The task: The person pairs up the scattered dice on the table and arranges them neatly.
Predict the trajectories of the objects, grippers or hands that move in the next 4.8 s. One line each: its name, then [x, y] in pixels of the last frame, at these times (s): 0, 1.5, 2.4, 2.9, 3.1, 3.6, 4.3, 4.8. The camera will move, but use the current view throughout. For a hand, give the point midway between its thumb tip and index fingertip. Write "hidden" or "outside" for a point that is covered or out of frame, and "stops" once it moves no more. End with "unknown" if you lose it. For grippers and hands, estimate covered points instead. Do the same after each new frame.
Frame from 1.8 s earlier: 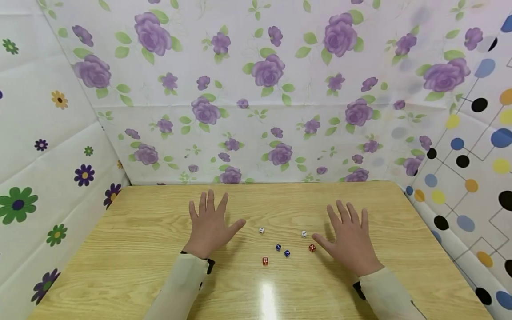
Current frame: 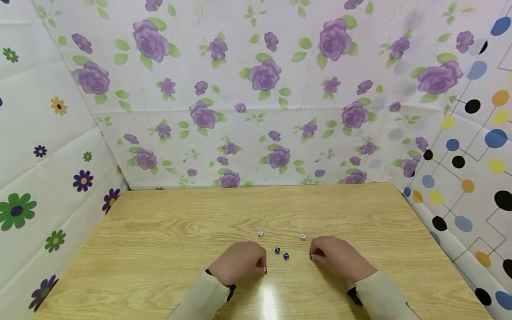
red die: [265, 270] [267, 276] [269, 278] [271, 279] [273, 281] [275, 281] [277, 286] [278, 287]
red die: [311, 255] [295, 278] [292, 277] [292, 279] [291, 281] [290, 282] [289, 287] [288, 287]
left hand: [260, 269] [263, 274] [266, 276] [268, 278] [269, 279] [271, 279] [273, 285] [273, 284]
right hand: [307, 256] [291, 277] [291, 275] [289, 277] [289, 279] [287, 278] [287, 283] [288, 283]

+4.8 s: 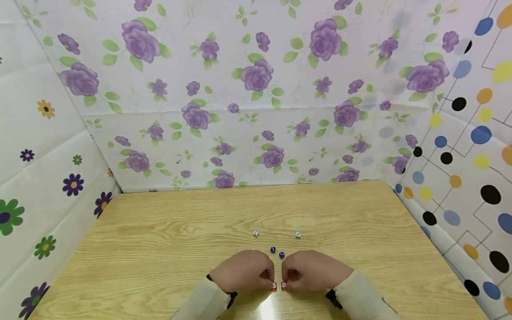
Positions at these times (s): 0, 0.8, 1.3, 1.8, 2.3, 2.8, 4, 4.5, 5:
left hand: [269, 283] [270, 286] [272, 288] [273, 288] [272, 288] [273, 289] [264, 243] [270, 252] [270, 253]
right hand: [284, 281] [284, 283] [283, 286] [282, 285] [283, 285] [283, 285] [279, 251] [278, 255] [278, 255]

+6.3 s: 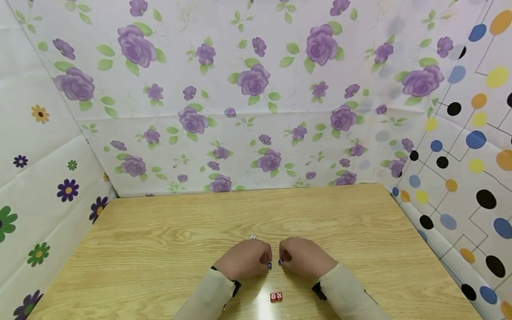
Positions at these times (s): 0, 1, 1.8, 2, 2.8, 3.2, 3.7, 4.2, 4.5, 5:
left hand: [265, 262] [267, 265] [266, 266] [265, 265] [267, 266] [260, 248] [251, 234] [253, 236] [252, 239] [251, 241]
right hand: [279, 260] [277, 263] [277, 264] [277, 264] [277, 266] [279, 256] [291, 239] stops

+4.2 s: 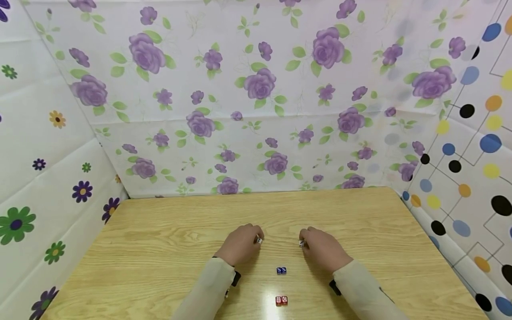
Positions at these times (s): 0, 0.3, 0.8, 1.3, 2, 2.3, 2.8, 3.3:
white die: [259, 240] [260, 242] [260, 243] [261, 247] [271, 245] [277, 244] stops
white die: [301, 243] [300, 242] [302, 246] [300, 248] [292, 244] [287, 244] stops
left hand: [258, 239] [258, 241] [257, 243] [258, 245] [268, 245] [274, 243] stops
right hand: [298, 244] [298, 242] [298, 245] [297, 246] [288, 244] stops

